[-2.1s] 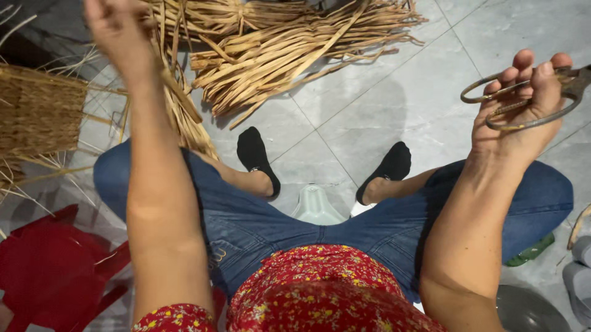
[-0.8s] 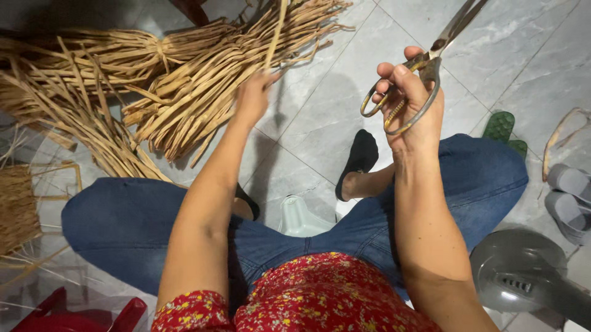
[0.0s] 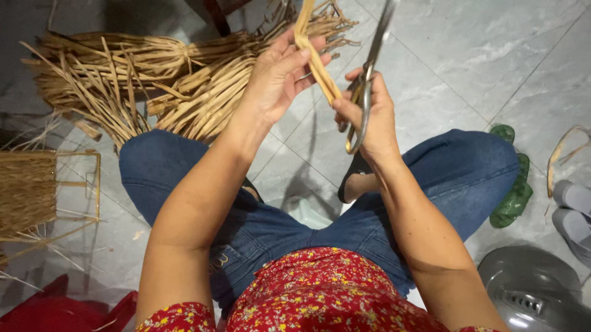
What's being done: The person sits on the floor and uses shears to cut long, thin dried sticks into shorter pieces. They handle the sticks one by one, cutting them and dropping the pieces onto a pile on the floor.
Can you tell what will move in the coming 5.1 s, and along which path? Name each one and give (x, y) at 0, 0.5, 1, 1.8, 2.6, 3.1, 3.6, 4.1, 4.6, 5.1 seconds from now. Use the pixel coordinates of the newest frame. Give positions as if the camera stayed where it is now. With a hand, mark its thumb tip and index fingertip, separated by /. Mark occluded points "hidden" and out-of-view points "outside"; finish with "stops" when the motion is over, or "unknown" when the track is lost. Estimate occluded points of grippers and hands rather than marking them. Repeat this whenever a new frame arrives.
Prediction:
large metal shears: (367, 74) (305, 172) (346, 106) (380, 76) (430, 55) (451, 71) (436, 55) (435, 50) (436, 50) (408, 61)
dried tan stick: (303, 39) (243, 72) (256, 35) (300, 58) (337, 93) (165, 96) hidden hidden hidden hidden
dried tan stick: hidden hidden hidden hidden hidden hidden hidden hidden (313, 107) (295, 62)
left hand: (303, 49)/(302, 26) (226, 11)/(240, 1) (255, 40)/(262, 29) (279, 70)/(283, 57) (322, 109)/(326, 92) (159, 84)/(161, 78) (173, 129)/(161, 126) (241, 129)/(238, 128) (302, 121)/(303, 112) (293, 62)/(303, 49)
right hand: (331, 102)/(345, 82) (299, 171)/(299, 169) (331, 120)/(340, 101) (362, 99)/(382, 77) (398, 61)/(421, 45) (457, 46)/(447, 50) (423, 49)/(430, 38) (412, 53)/(422, 42) (413, 53)/(421, 41) (385, 70)/(394, 55)

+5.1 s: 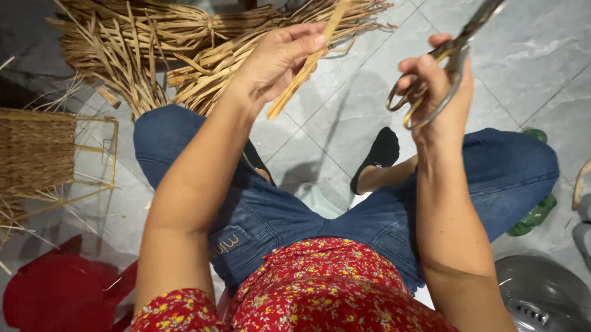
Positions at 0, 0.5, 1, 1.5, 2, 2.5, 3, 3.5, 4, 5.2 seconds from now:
large metal shears: (454, 48) (373, 77) (317, 124) (428, 48) (424, 51) (432, 45) (462, 38) (427, 37) (435, 33) (399, 62)
dried tan stick: (325, 39) (334, 41) (307, 36) (306, 33) (320, 40) (295, 54) (167, 83) hidden hidden hidden
left hand: (324, 38)/(335, 24) (337, 50)/(337, 31) (310, 22)/(317, 5) (276, 62)/(279, 47) (276, 73)/(280, 61) (270, 70)/(274, 58) (176, 81)/(171, 76) (212, 99)/(213, 93) (247, 90)/(247, 86) (310, 32)/(318, 30)
right hand: (426, 56)/(438, 39) (347, 96)/(356, 77) (303, 139)/(310, 118) (394, 70)/(414, 51) (396, 70)/(413, 57) (406, 62)/(420, 56) (437, 35)/(441, 36) (403, 36)/(410, 31) (404, 44)/(416, 37) (368, 81)/(385, 58)

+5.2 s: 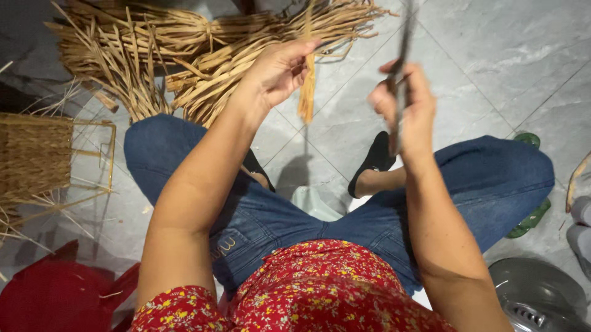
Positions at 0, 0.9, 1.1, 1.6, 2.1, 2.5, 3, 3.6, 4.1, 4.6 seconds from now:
large metal shears: (399, 76) (374, 92) (378, 90) (377, 89) (380, 90) (380, 89) (380, 85) (448, 61) (401, 70) (427, 76)
dried tan stick: (308, 51) (286, 46) (284, 47) (269, 45) (264, 46) (259, 35) (289, 20) (360, 88) (357, 57) (333, 35)
left hand: (311, 45)/(318, 43) (284, 37)/(289, 40) (283, 38)/(285, 40) (282, 41)/(278, 41) (282, 45)/(276, 42) (303, 64)/(296, 56) (290, 70)/(289, 67) (298, 132)/(303, 126) (300, 94)/(312, 88) (279, 85)/(288, 79)
right hand: (369, 95)/(385, 71) (347, 112)/(373, 88) (352, 111)/(374, 92) (353, 110)/(368, 99) (354, 106)/(371, 95) (352, 99)/(374, 81) (357, 92)/(370, 73) (408, 66)/(427, 51) (373, 85)/(390, 61) (398, 97)/(415, 74)

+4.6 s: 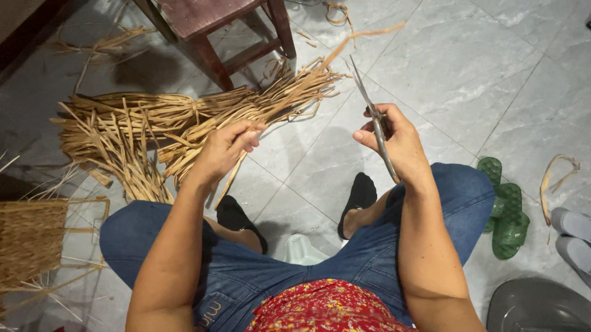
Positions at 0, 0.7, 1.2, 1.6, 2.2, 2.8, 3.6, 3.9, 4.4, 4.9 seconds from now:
large metal shears: (375, 116) (375, 111) (384, 96) (414, 87) (392, 86) (384, 95) (371, 97) (362, 104) (324, 130) (328, 123)
dried tan stick: (295, 92) (294, 115) (317, 131) (177, 131) hidden hidden hidden hidden hidden hidden
dried tan stick: hidden hidden hidden hidden hidden hidden (272, 99) (233, 83) (179, 85) (176, 91)
left hand: (255, 135)/(263, 130) (262, 140)/(270, 135) (293, 151)/(299, 140) (193, 126)/(197, 120) (190, 153)/(189, 150) (230, 146)/(229, 142) (278, 98)/(277, 95) (240, 78)/(235, 78) (217, 78)/(214, 82) (234, 86)/(229, 87)
right hand: (354, 135)/(366, 115) (358, 124)/(364, 116) (356, 110)/(371, 92) (394, 84)/(401, 76) (377, 86)/(379, 82) (366, 100)/(370, 93) (348, 108)/(356, 93) (343, 117)/(346, 103) (301, 144)/(310, 126) (309, 135)/(314, 127)

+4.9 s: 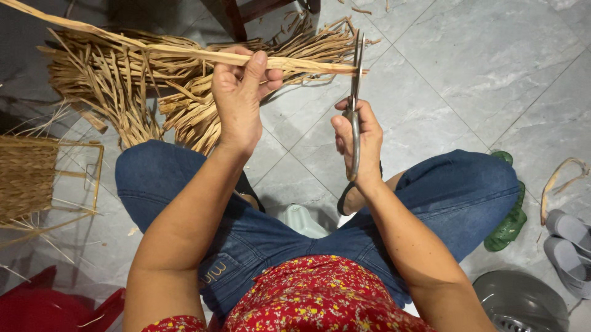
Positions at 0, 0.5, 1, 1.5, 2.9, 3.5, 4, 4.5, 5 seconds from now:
large metal shears: (355, 106) (378, 98) (320, 144) (383, 92) (371, 89) (372, 88) (384, 82) (390, 87) (329, 122)
dried tan stick: (194, 53) (239, 56) (237, 64) (283, 93) hidden hidden hidden hidden hidden
dried tan stick: hidden hidden hidden hidden hidden hidden (309, 109) (263, 53) (197, 56)
left hand: (260, 54)/(252, 53) (292, 80)/(287, 77) (237, 50)/(247, 47) (260, 114)/(261, 110) (179, 112)/(178, 107) (225, 112)/(222, 108) (297, 122)/(304, 110) (257, 52)/(259, 29) (226, 54)/(228, 49)
right hand: (333, 117)/(338, 109) (348, 108)/(362, 94) (318, 149)/(320, 137) (359, 108)/(376, 88) (347, 95)/(360, 87) (349, 96)/(362, 87) (361, 90)/(372, 80) (364, 97)/(375, 87) (309, 134)/(319, 114)

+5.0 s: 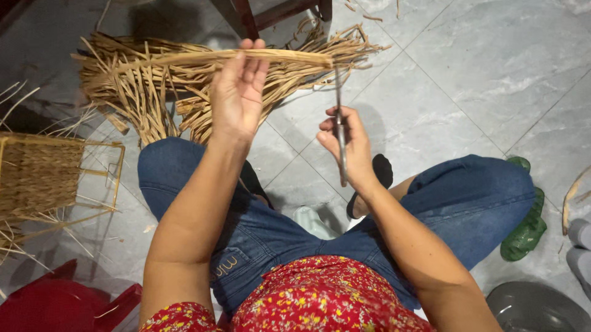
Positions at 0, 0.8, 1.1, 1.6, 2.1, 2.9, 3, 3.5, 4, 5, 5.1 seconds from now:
large metal shears: (340, 122) (350, 108) (352, 105) (365, 98) (315, 150) (387, 89) (388, 90) (382, 80) (471, 69) (443, 64) (443, 63)
dried tan stick: (212, 56) (218, 71) (221, 71) (197, 58) (221, 52) (306, 92) (302, 95) (317, 111) (233, 110) hidden hidden
left hand: (240, 54)/(242, 50) (266, 68)/(266, 63) (270, 69)/(269, 64) (293, 88)/(292, 81) (232, 46)/(251, 45) (299, 106)/(291, 104) (300, 104)/(292, 103) (308, 123)/(305, 117) (246, 95)/(243, 85) (252, 144)/(252, 137) (253, 147)/(251, 140)
right hand: (319, 133)/(330, 113) (326, 120)/(341, 103) (329, 117)/(339, 107) (337, 110)/(350, 96) (310, 157)/(316, 144) (362, 105)/(381, 91) (364, 106)/(381, 94) (351, 97)/(368, 77) (447, 65)/(461, 57) (424, 61)/(432, 54) (423, 62)/(433, 54)

